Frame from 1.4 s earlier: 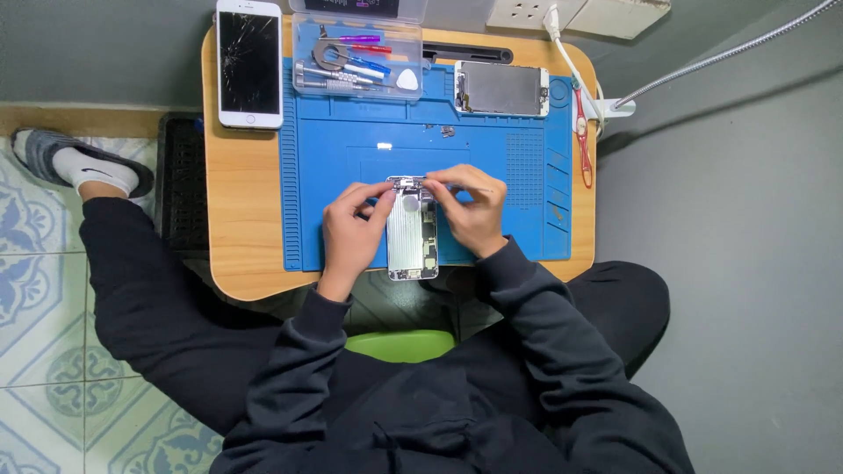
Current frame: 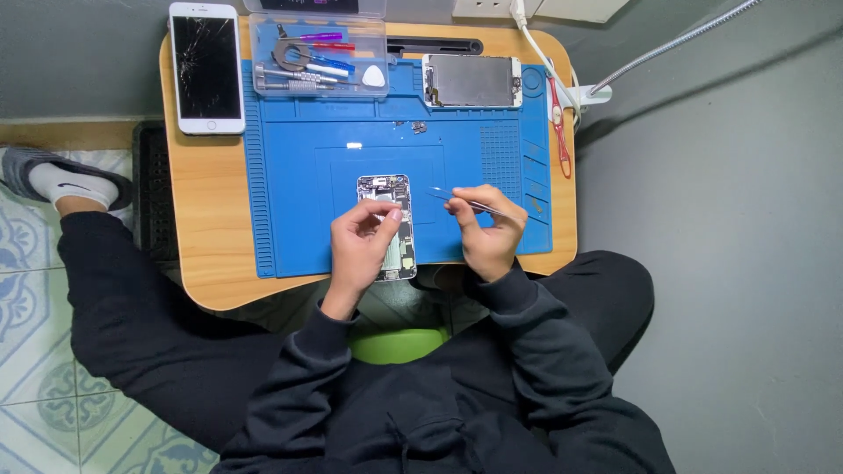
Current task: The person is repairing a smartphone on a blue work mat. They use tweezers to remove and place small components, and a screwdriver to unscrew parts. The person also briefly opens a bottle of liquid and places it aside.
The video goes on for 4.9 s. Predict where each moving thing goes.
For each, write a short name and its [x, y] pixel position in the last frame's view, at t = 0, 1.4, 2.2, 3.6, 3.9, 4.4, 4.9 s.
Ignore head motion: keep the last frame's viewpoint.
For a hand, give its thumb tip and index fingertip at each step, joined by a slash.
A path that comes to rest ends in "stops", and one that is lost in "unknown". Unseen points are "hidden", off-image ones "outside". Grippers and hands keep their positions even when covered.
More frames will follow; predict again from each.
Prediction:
opened smartphone chassis: [386, 228] [386, 228] [386, 228] [412, 217] [410, 213] [404, 197] [404, 195]
silver metal tweezers: [472, 204] [461, 249] [455, 252] [468, 201] [468, 199] [468, 197] [411, 213]
left hand: [399, 211]/[402, 206] [401, 222]/[402, 216] [404, 221]/[403, 216] [427, 258]/[423, 257] [428, 253]/[421, 251] [388, 230]/[383, 204] [361, 223]/[358, 204]
right hand: [450, 195]/[449, 196] [430, 233]/[429, 234] [423, 234]/[419, 236] [431, 193]/[432, 193] [434, 192]/[435, 190] [438, 187]/[438, 185] [382, 211]/[379, 211]

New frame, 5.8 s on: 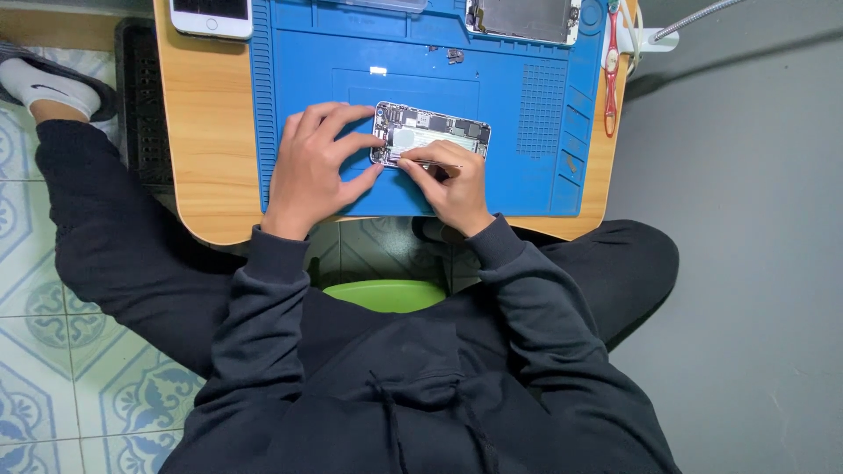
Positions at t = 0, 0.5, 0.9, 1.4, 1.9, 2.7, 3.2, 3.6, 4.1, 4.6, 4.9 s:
silver metal tweezers: [432, 162] [433, 163] [432, 163] [432, 162] [431, 163] [562, 106] [555, 96] stops
right hand: [404, 157]/[399, 155] [404, 158]/[401, 156] [404, 157]/[400, 155] [406, 155]/[401, 153] [403, 156]/[401, 155] [559, 108]/[564, 88] [554, 95]/[560, 79] [487, 22]/[483, 16] outside outside outside

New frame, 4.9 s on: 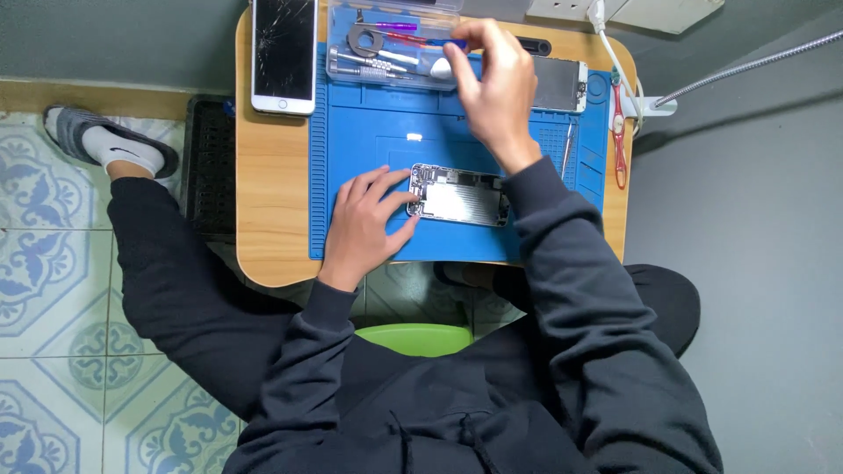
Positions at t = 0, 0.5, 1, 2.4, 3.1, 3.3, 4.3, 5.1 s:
small blue-handled screwdriver: [445, 42] [561, 166] [550, 181] [451, 191] stops
right hand: [451, 44]/[455, 42] [560, 160]/[565, 147] [542, 177]/[554, 166] [439, 199]/[468, 175] [435, 200]/[461, 176] [436, 200]/[460, 176] [436, 200]/[460, 178] [439, 202]/[468, 170]

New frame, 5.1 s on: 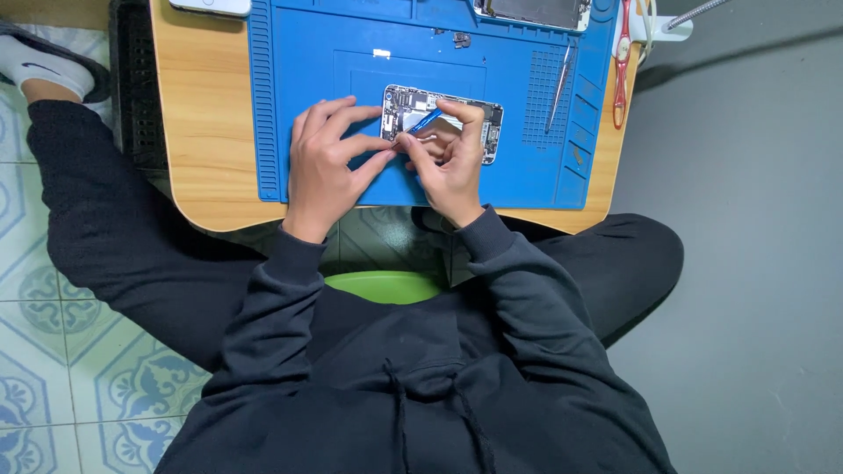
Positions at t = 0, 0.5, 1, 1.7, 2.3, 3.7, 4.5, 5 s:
small blue-handled screwdriver: [421, 124] [423, 122] [419, 122] [420, 122] [420, 123] [413, 129] [410, 133] [401, 136]
right hand: [408, 139]/[443, 99] [408, 137]/[441, 101] [405, 139]/[437, 102] [405, 137]/[437, 100] [405, 137]/[437, 101] [402, 139]/[426, 113] [400, 144]/[418, 121] [402, 139]/[401, 128]

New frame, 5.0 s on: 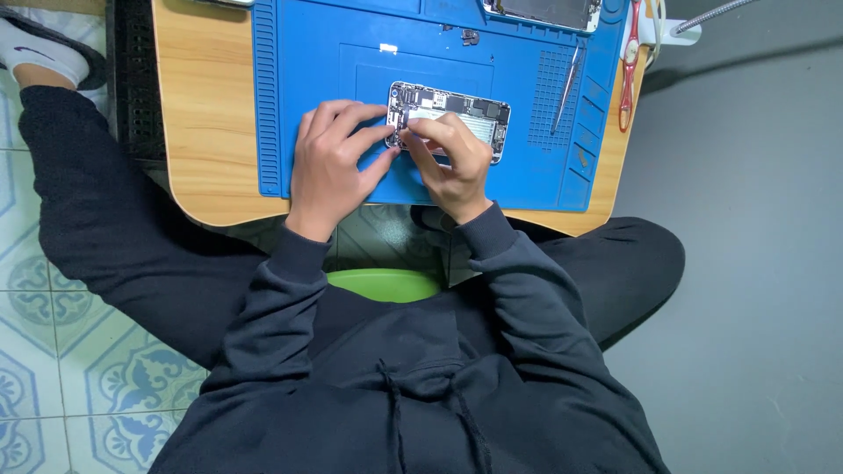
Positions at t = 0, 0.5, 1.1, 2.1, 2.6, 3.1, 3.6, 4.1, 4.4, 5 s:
small blue-handled screwdriver: [408, 133] [400, 128] [403, 130] [408, 129] [404, 129] [405, 130] [401, 137] [406, 131] [412, 127] [522, 128]
right hand: [408, 135]/[409, 124] [400, 127]/[390, 117] [405, 126]/[397, 124] [404, 130]/[401, 116] [404, 131]/[400, 124] [407, 130]/[401, 128] [399, 136]/[396, 133] [405, 128]/[402, 125] [407, 134]/[409, 119] [506, 119]/[521, 113]

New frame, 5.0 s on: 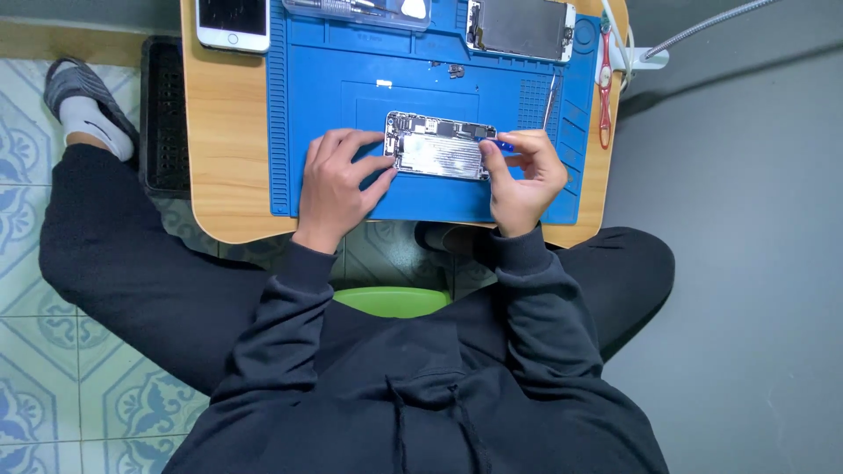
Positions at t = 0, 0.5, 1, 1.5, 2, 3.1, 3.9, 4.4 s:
opened smartphone chassis: [440, 146] [430, 150] [419, 150] [424, 150] [429, 160] [421, 155] stops
small blue-handled screwdriver: [502, 145] [473, 116] outside outside outside outside outside hidden
left hand: [391, 166]/[390, 163] [374, 160]/[382, 158] [388, 157]/[370, 134] [378, 145]/[371, 137] [382, 132]/[381, 129] [376, 165]/[397, 164] [449, 172]/[441, 138] [448, 170]/[439, 137]
right hand: [487, 137]/[501, 131] [477, 123]/[482, 112] outside outside [467, 176]/[479, 178] [463, 138]/[459, 138] [455, 148]/[456, 153] [455, 147]/[460, 154]

